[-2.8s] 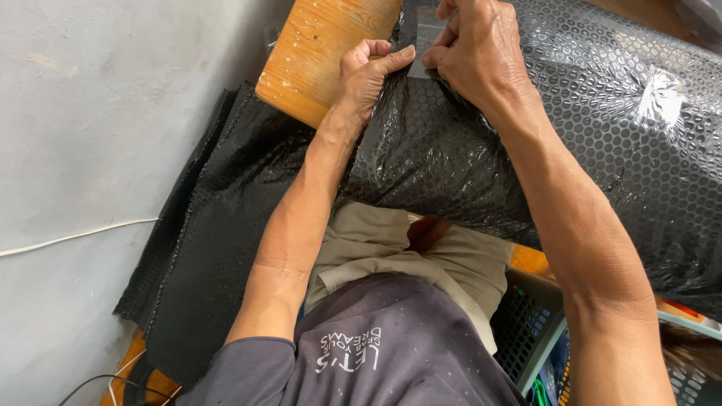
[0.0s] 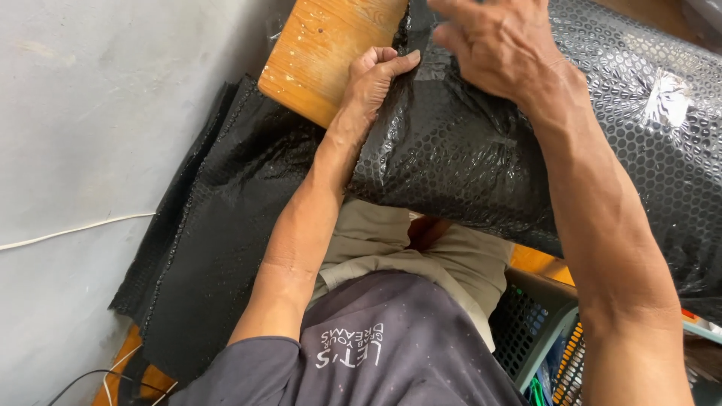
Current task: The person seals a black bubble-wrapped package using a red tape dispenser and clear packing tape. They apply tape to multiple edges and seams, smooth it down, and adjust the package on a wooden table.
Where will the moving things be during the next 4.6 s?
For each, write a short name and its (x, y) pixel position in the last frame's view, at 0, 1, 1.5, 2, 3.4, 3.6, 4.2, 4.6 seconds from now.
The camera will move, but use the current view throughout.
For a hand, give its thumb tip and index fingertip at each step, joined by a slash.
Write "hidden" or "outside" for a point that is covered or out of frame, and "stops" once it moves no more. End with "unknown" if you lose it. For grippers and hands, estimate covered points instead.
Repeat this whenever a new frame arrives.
black bubble-wrapped package: (553, 138) (567, 128) (597, 139) (626, 151) (586, 148) (602, 157) (601, 147) (594, 117)
left hand: (418, 57)/(398, 57) (414, 53)/(394, 55) (421, 53)/(400, 48) (526, 11)/outside (497, 181)/(446, 97) (509, 213)/(505, 129) (507, 148)/(463, 83) (533, 82)/(498, 16)
right hand: (440, 27)/(432, 4) (429, 149)/(423, 117) (660, 134)/(708, 98) (671, 270)/outside unknown

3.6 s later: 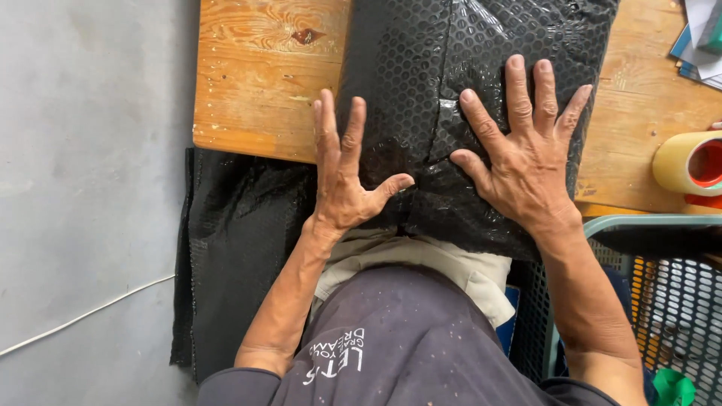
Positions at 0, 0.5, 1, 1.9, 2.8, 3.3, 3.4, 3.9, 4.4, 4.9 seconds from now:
black bubble-wrapped package: (468, 90) (477, 79) (470, 51) (472, 79) (469, 98) stops
left hand: (411, 178)/(357, 105) (374, 120)/(332, 74) (384, 46)/outside (386, 133)/(336, 62) (442, 170)/(473, 107) (464, 149)/(459, 158) (467, 149)/(453, 159) (455, 148)/(442, 165) (453, 152)/(439, 165) (434, 163)/(444, 165)
right hand: (448, 152)/(460, 92) (523, 131)/(601, 70) (530, 51)/outside (437, 151)/(494, 72) (442, 215)/(455, 209) (450, 183)/(447, 188) (451, 182)/(450, 187) (453, 180)/(456, 173) (454, 179)/(454, 176) (453, 183)/(451, 182)

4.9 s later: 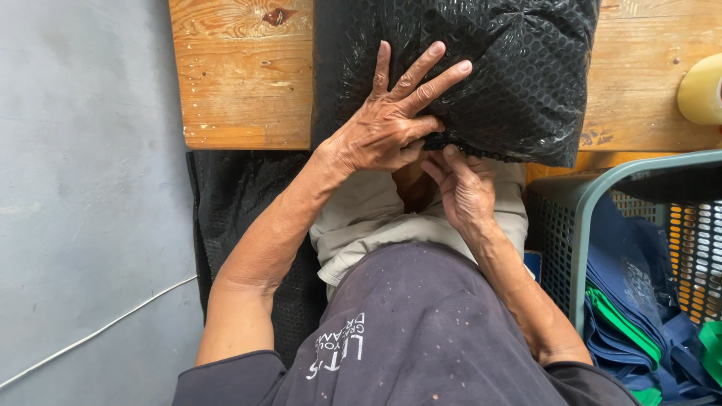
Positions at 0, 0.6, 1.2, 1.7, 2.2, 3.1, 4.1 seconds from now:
black bubble-wrapped package: (455, 56) (456, 56) (456, 57) (456, 59) (457, 60) (461, 29) (443, 58)
red tape dispenser with tape roll: (705, 92) (705, 92) (705, 92) (705, 92) (705, 92) outside (515, 215)
left hand: (424, 130)/(434, 130) (437, 109)/(429, 128) (441, 114)/(428, 133) (433, 136)/(431, 142) (432, 130)/(420, 145) (438, 105)/(432, 134) (472, 201)/(471, 159)
right hand: (448, 148)/(447, 148) (449, 146)/(446, 150) (447, 145)/(443, 154) (438, 147)/(446, 140) (438, 151)/(448, 136) outside (545, 196)/(558, 192)

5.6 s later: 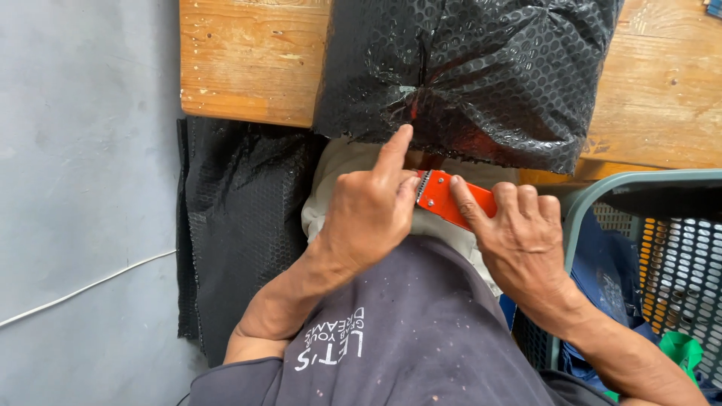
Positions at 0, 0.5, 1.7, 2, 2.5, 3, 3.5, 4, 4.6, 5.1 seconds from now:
red tape dispenser with tape roll: (457, 201) (415, 181) (470, 193) outside (695, 100) stops
strip of clear tape: hidden hidden (511, 69) (473, 98) (476, 160) (481, 175) (463, 242) (510, 195) (591, 113) (517, 53)
left hand: (412, 179)/(405, 125) (456, 189)/(449, 156) (451, 130)/(436, 24) (407, 106)/(398, 46) (423, 141)/(442, 123) (418, 159)/(443, 151) (414, 178)/(441, 186) (408, 197)/(390, 166) (421, 158)/(406, 160) (420, 141)/(415, 145)
right hand: (493, 209)/(456, 177) (427, 214)/(427, 195) (458, 218)/(458, 146) outside unknown

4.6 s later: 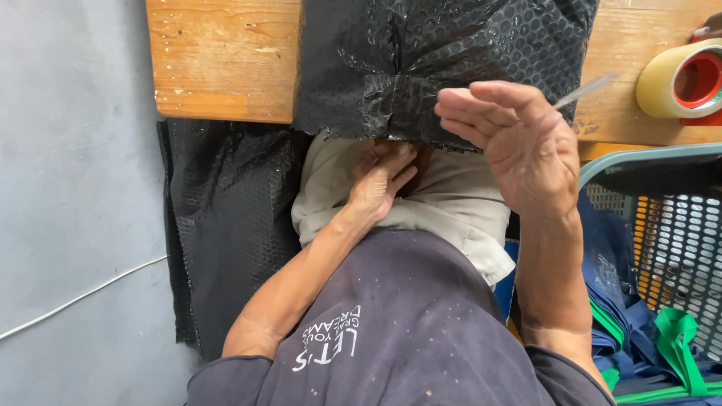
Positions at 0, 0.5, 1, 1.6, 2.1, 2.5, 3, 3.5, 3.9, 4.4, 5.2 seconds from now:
strip of clear tape: (575, 96) (498, 34) (496, 43) (512, 61) (485, 75) (476, 71) (428, 178) (440, 153) (448, 136) (473, 54) (477, 56)
left hand: (408, 148)/(393, 151) (407, 131)/(402, 135) (405, 129)/(387, 149) (420, 114)/(419, 114) (424, 119)/(415, 130) (424, 101)/(413, 112) (424, 98)/(408, 106) (424, 104)/(411, 114) (421, 96)/(411, 122) (414, 130)/(399, 146) (410, 115)/(422, 107)
right hand: (552, 129)/(480, 89) (493, 49)/(418, 84) (496, 57)/(418, 85) (507, 76)/(420, 89) (489, 81)/(419, 83) (479, 75)/(418, 79) (439, 179)/(438, 159) (442, 143)/(442, 129) (461, 156)/(447, 126) (491, 54)/(428, 68) (498, 60)/(429, 66)

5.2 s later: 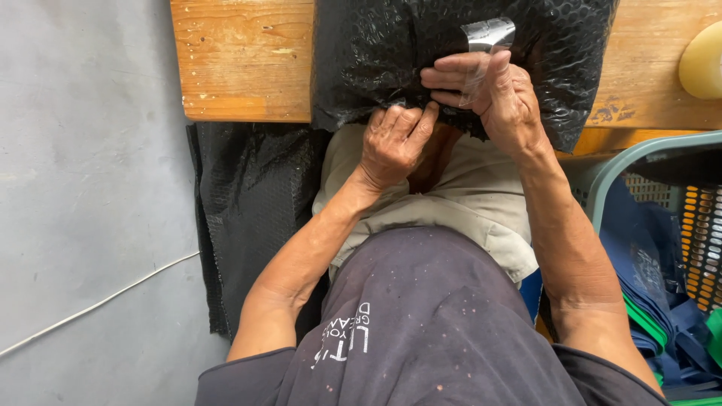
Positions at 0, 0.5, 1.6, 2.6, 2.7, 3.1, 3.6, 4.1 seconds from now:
strip of clear tape: (485, 51) (480, 61) (438, 174) (436, 133) (435, 132) (436, 124) hidden hidden
left hand: (421, 113)/(434, 105) (425, 108)/(427, 119) (431, 78)/(420, 95) (414, 70)/(416, 92) (414, 69)/(416, 92) (427, 70)/(415, 87) (415, 67)/(412, 88) (423, 69)/(412, 87)
right hand: (505, 54)/(437, 63) (498, 71)/(436, 68) (443, 161)/(441, 154) (436, 123)/(439, 100) (435, 117)/(441, 105) (452, 102)/(442, 90) (474, 95)/(442, 79) (485, 97)/(427, 82)

